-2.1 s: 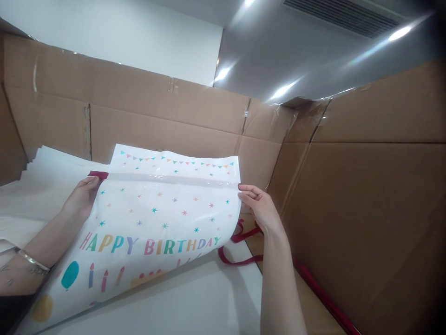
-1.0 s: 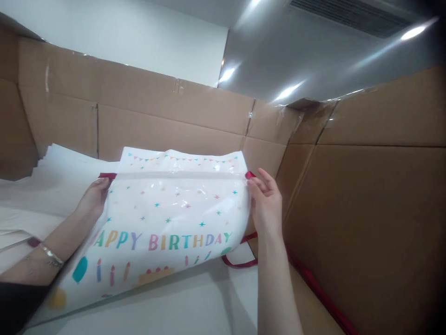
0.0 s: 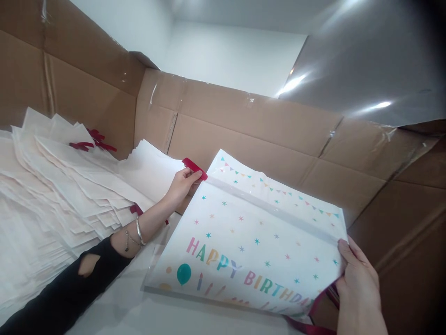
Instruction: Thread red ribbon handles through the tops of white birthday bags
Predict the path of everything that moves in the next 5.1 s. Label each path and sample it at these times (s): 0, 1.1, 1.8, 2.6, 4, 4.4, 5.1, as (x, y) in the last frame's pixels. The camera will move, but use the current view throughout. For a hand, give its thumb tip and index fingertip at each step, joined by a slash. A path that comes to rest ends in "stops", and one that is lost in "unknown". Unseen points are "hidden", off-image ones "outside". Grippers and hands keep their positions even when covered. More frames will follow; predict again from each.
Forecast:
white Happy Birthday bag: (247, 244) (248, 248) (251, 246) (256, 263) (271, 264) (281, 265) (273, 265)
red satin ribbon: (195, 170) (195, 175) (197, 183) (182, 206) (166, 213) (173, 217) (171, 229)
left hand: (203, 172)/(203, 175) (199, 170)/(201, 174) (193, 182)/(198, 179) (184, 203)/(185, 212) (182, 210)/(172, 216) (183, 212)/(170, 219) (165, 227)/(165, 232)
right hand: (333, 241)/(343, 234) (331, 243)/(337, 232) (341, 250)/(352, 237) (340, 255)/(349, 236) (355, 263)/(371, 242) (369, 261)/(380, 246) (351, 256)/(357, 241)

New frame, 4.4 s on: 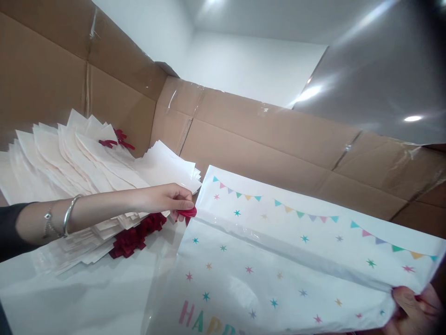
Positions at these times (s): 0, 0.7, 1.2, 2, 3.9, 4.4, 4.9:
white Happy Birthday bag: (286, 270) (278, 269) (270, 270) (251, 279) (219, 304) (224, 306) (234, 313)
red satin ribbon: (188, 212) (186, 223) (181, 233) (181, 218) (189, 235) (190, 236) (182, 235)
left hand: (197, 209)/(185, 214) (181, 220)/(181, 225) (180, 224)/(186, 229) (183, 222)/(177, 211) (186, 243)/(181, 236) (196, 249)/(189, 239) (194, 248)/(190, 242)
right hand: (379, 280)/(393, 266) (361, 272)/(368, 259) (351, 266)/(356, 253) (335, 259)/(335, 249) outside/(336, 320) outside outside

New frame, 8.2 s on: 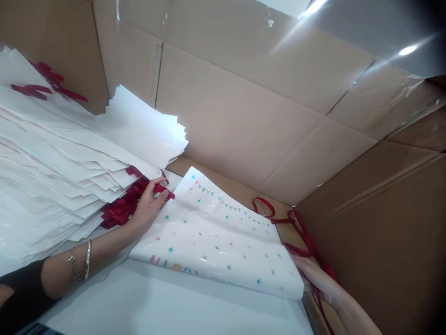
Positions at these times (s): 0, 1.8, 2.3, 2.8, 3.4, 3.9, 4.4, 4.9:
white Happy Birthday bag: (220, 240) (235, 262) (234, 261) (238, 263) (244, 260) (312, 252) (253, 243) (220, 237)
red satin ribbon: (164, 191) (156, 235) (154, 237) (157, 224) (167, 214) (241, 189) (256, 194) (275, 200)
left hand: (172, 191)/(167, 182) (167, 233)/(164, 238) (163, 236)/(163, 241) (167, 220)/(165, 220) (160, 212)/(153, 211) (216, 216)/(208, 194) unknown
right hand: (282, 254)/(285, 265) (276, 253)/(280, 250) (278, 260)/(279, 251) (281, 253)/(281, 247) (288, 249)/(288, 243) (404, 255)/(404, 250) outside unknown

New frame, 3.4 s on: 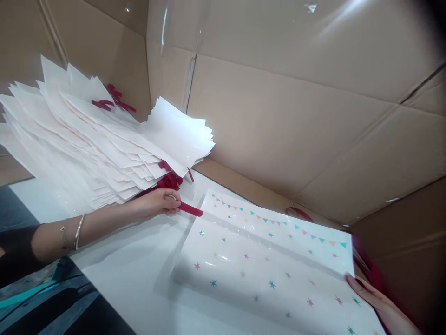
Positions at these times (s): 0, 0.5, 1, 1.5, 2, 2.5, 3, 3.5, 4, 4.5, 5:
white Happy Birthday bag: (272, 270) (361, 265) (280, 247) (240, 238) (253, 239) stops
red satin ribbon: (190, 209) (266, 186) (285, 195) (311, 207) stops
red satin ribbon: hidden outside hidden hidden hidden (315, 187) (274, 216) (259, 224) (256, 222) (262, 210) (278, 215)
thin metal threading rod: hidden hidden hidden hidden (427, 269) (283, 161) (309, 186) (310, 190) (306, 194) (311, 192) (298, 193)
left hand: (184, 203)/(178, 202) (239, 212)/(232, 191) unknown
right hand: (336, 274)/(336, 268) outside unknown

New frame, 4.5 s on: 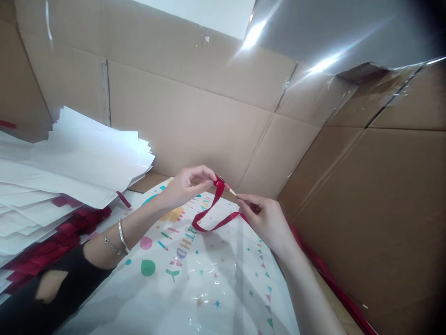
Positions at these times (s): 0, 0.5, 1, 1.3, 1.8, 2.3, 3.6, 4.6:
red satin ribbon: (198, 223) (212, 223) (214, 209) (247, 240) (286, 279) hidden outside outside
thin metal threading rod: (233, 192) (224, 196) (181, 194) (171, 169) hidden hidden outside outside
left hand: (215, 182)/(216, 183) (219, 181)/(214, 182) (195, 132)/(189, 133) (248, 132)/(248, 128) (195, 123)/(196, 136) (298, 262)/(281, 263) outside outside
right hand: (239, 202)/(228, 200) (230, 206)/(221, 204) (234, 204)/(228, 185) (248, 204)/(225, 187) unknown

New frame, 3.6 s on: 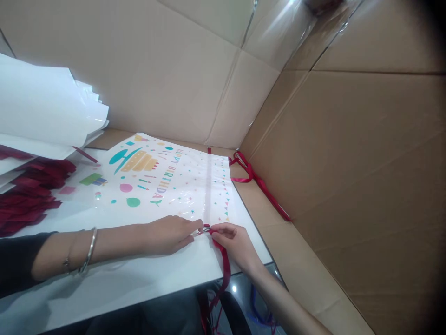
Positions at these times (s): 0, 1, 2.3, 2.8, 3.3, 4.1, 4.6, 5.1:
white Happy Birthday bag: (159, 181) (159, 181) (159, 181) (159, 181) (159, 181) (153, 171) (159, 194) (182, 196)
red satin ribbon: (226, 265) (217, 243) (217, 261) (206, 266) (204, 264) (207, 252) hidden hidden
thin metal threading rod: (198, 233) (151, 288) hidden hidden (196, 266) hidden hidden hidden
left hand: (193, 240)/(197, 238) (189, 245)/(193, 247) unknown
right hand: (212, 233)/(210, 230) (212, 239)/(203, 236) (214, 232)/(205, 223) (206, 239)/(206, 226) (205, 255)/(207, 217) (204, 265)/(202, 231) unknown

